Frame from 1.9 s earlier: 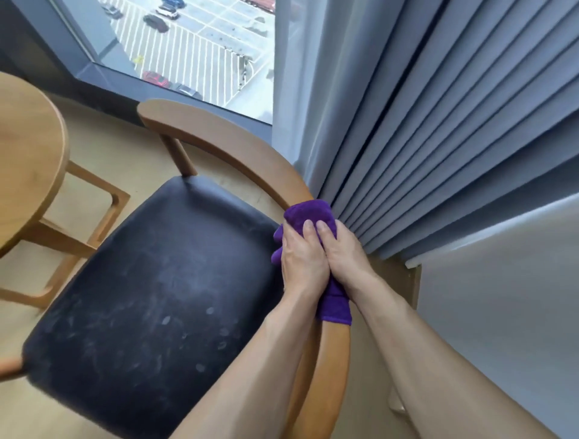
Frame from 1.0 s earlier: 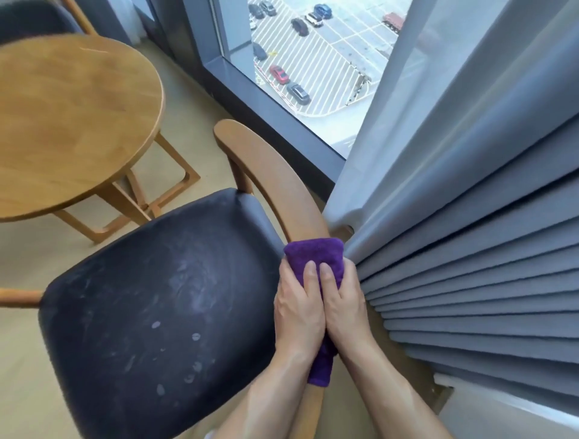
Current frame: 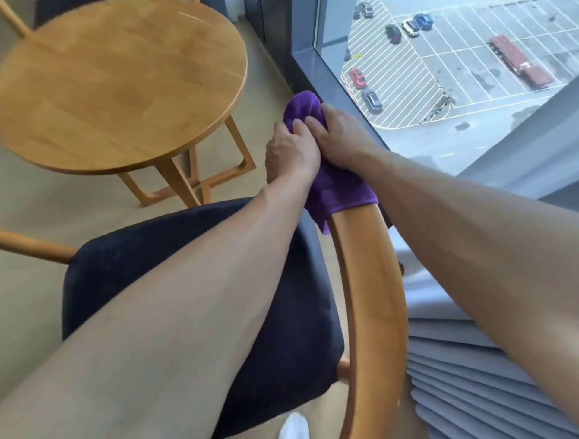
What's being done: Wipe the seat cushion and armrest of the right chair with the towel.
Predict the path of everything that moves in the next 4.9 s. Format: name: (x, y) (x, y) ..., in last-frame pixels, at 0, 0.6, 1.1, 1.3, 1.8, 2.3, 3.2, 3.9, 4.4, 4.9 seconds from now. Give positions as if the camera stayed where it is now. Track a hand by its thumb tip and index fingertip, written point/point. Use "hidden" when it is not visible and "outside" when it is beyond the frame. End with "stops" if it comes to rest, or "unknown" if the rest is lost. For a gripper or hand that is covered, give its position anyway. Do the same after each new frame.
purple towel: (326, 167) (359, 228) (326, 160) (325, 160) (368, 254) outside outside outside outside outside
left hand: (292, 120)/(288, 126) (341, 195)/(308, 177) (301, 124)/(282, 121) (302, 119)/(288, 125) (356, 214)/(312, 199) (369, 433)/(340, 404) outside outside outside outside
right hand: (309, 116)/(320, 128) (355, 191)/(364, 201) (314, 119)/(324, 130) (317, 115)/(326, 132) (375, 216)/(380, 235) outside/(361, 422) outside outside outside outside

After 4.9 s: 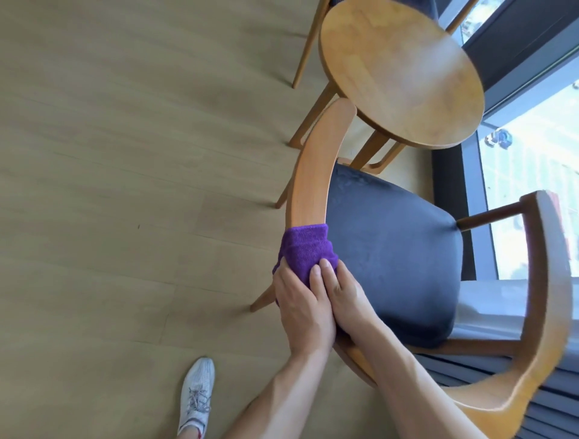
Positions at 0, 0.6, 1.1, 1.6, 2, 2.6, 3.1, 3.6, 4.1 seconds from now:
purple towel: (309, 270) (314, 200) (335, 125) (325, 147) (308, 217) (309, 224) (329, 138) (326, 145) (317, 269)
left hand: (313, 265)/(294, 258) (315, 174)/(293, 183) (347, 99)/(336, 104) (334, 124)/(313, 128) (313, 199)/(295, 202) (311, 203)/(295, 207) (340, 110)/(317, 119) (332, 120)/(311, 126) (310, 253)/(288, 255)
right hand: (323, 259)/(318, 277) (327, 173)/(320, 193) (358, 104)/(350, 124) (344, 127)/(337, 149) (325, 200)/(320, 219) (324, 203)/(317, 220) (349, 116)/(335, 136) (345, 129)/(338, 146) (323, 264)/(326, 275)

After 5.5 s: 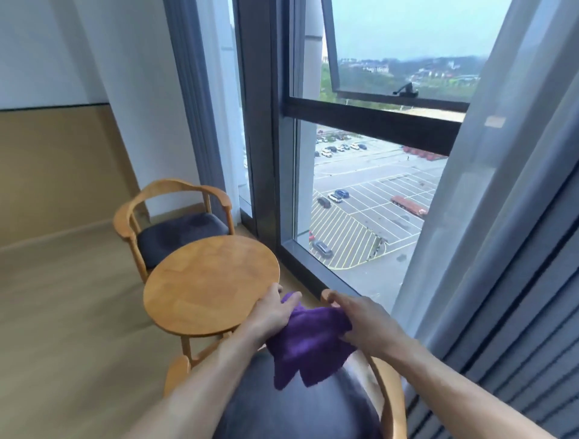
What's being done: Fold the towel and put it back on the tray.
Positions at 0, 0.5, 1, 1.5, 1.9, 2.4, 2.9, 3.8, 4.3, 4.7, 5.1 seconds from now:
purple towel: (309, 341) (294, 283) (308, 274) (308, 262) (314, 271) (306, 330) (296, 400) (303, 397) (305, 398) (291, 409) (291, 409)
left hand: (299, 292)/(285, 293) (270, 246)/(270, 229) (270, 214)/(270, 220) (276, 228)/(269, 219) (275, 234)/(275, 233) (275, 310)/(276, 310) (263, 408)/(263, 401) (281, 368)/(283, 356) (273, 381)/(250, 370) (256, 392)/(247, 397) (259, 383)/(250, 392)
right hand: (341, 334)/(328, 308) (286, 235)/(293, 243) (332, 258)/(344, 252) (363, 259)/(371, 255) (360, 272)/(367, 266) (346, 346)/(345, 338) (319, 438)/(320, 434) (346, 405)/(352, 399) (335, 428)/outside outside outside

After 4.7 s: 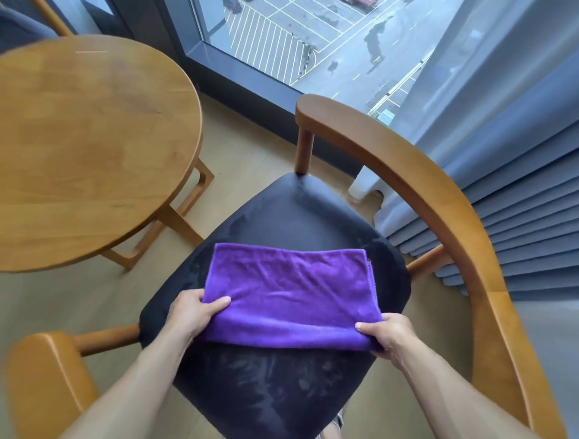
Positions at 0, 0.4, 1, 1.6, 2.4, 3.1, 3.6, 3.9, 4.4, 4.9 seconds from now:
purple towel: (291, 297) (291, 299) (288, 297) (342, 307) (321, 276) (289, 269) (291, 301) (284, 295) (55, 152) hidden
left hand: (230, 297)/(219, 309) (231, 286)/(222, 298) (220, 272)/(219, 284) (361, 285)/(351, 284) (288, 263)/(290, 256) (278, 242)/(254, 259) (263, 291)/(260, 297) (255, 270)/(260, 273) outside unknown
right hand: (354, 331)/(363, 328) (361, 312)/(373, 319) (360, 280)/(369, 285) (403, 278)/(390, 295) (341, 270)/(353, 268) (308, 262)/(323, 276) (313, 300)/(318, 299) (310, 299)/(307, 292) (128, 97)/(122, 63) unknown

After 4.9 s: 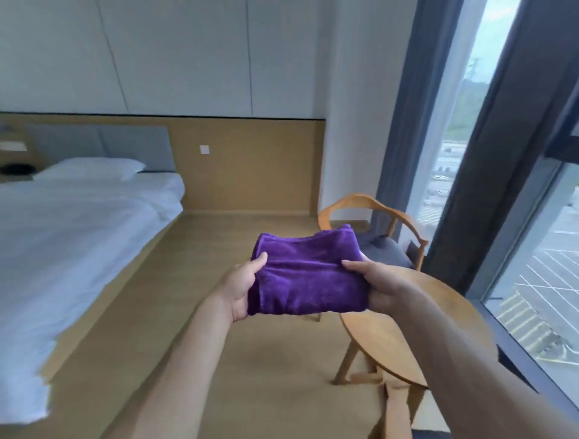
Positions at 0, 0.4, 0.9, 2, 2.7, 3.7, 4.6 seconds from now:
purple towel: (308, 275) (37, 240) outside hidden hidden hidden hidden
left hand: (268, 257)/(283, 265) outside outside unknown
right hand: (340, 267)/(334, 252) (79, 224)/(74, 213) outside unknown

